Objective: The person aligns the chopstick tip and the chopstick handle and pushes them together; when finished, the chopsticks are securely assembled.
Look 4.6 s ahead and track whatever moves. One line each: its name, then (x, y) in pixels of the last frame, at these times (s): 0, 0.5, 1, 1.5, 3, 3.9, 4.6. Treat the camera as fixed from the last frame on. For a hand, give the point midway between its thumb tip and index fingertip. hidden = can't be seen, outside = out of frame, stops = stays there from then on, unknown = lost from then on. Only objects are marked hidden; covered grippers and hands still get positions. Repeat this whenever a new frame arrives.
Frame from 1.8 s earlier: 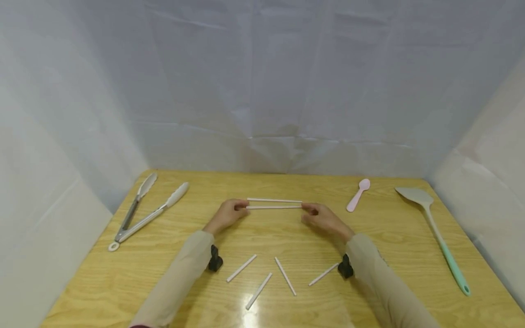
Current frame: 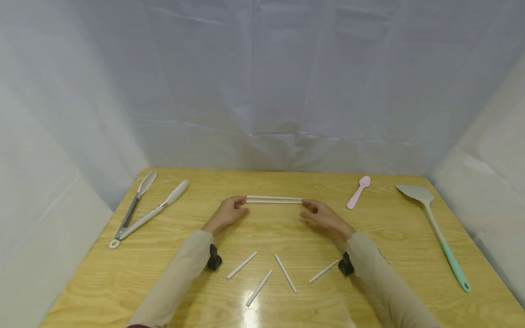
white chopstick handle: (242, 265) (242, 265) (242, 265) (242, 265) (248, 266) (253, 237) (259, 233)
white chopstick tip: (285, 272) (285, 272) (285, 272) (285, 272) (288, 268) (298, 234) (297, 231)
left hand: (241, 201) (237, 210) (237, 231) (237, 252) (240, 265) (248, 235) (254, 231)
right hand: (294, 205) (298, 208) (301, 221) (291, 245) (280, 264) (289, 232) (289, 229)

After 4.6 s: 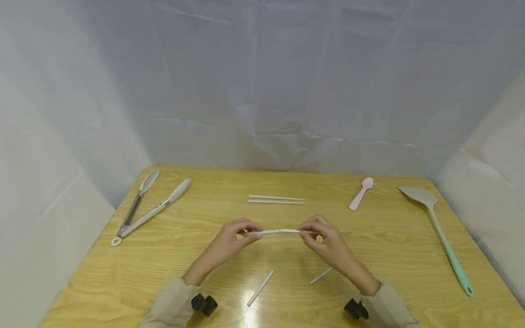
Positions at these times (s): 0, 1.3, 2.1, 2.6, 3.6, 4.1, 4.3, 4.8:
white chopstick handle: (261, 233) (264, 231) (269, 238) (272, 242) (273, 236) (265, 230) (263, 228) (260, 225)
white chopstick tip: (299, 231) (301, 233) (306, 239) (310, 244) (311, 238) (303, 231) (301, 230) (299, 227)
left hand: (256, 231) (263, 230) (265, 237) (270, 241) (272, 235) (263, 229) (258, 228) (246, 223)
right hand: (292, 230) (293, 232) (293, 238) (298, 243) (300, 237) (301, 230) stops

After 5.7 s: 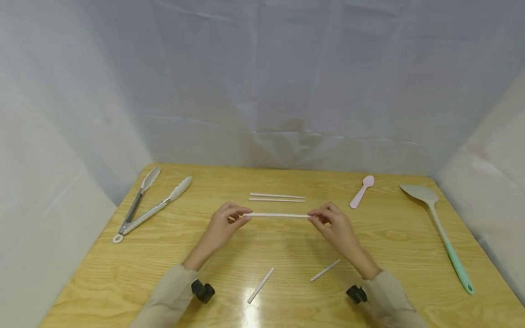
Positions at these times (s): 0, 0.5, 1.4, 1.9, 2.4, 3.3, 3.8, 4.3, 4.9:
left hand: (245, 213) (246, 212) (247, 215) (246, 216) (245, 217) (245, 216) (246, 215) (252, 221) (256, 260)
right hand: (301, 215) (298, 213) (298, 220) (296, 221) (295, 218) (296, 217) (297, 217) (298, 216) (301, 246)

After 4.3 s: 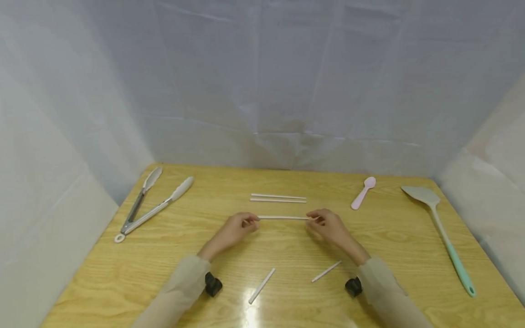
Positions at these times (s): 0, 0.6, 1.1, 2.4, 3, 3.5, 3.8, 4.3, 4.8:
white chopstick handle: (262, 286) (262, 286) (263, 286) (273, 249) (271, 245) (270, 239) stops
white chopstick tip: (326, 272) (326, 272) (326, 272) (312, 245) (309, 244) (309, 238) stops
left hand: (253, 221) (257, 260) (260, 278) (269, 247) (268, 243) (267, 237) stops
right hand: (299, 217) (303, 247) (313, 267) (300, 245) (298, 243) (297, 238) stops

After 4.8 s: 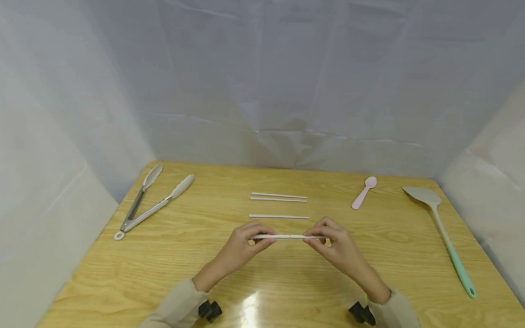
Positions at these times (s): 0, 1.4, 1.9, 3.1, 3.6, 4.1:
white chopstick handle: (271, 236) (273, 239) (273, 241) (262, 224) stops
white chopstick tip: (308, 237) (310, 240) (310, 242) (296, 225) (294, 224) (291, 223)
left hand: (269, 236) (272, 239) (271, 241) (248, 222) stops
right hand: (297, 237) (298, 240) (296, 240) (299, 223) stops

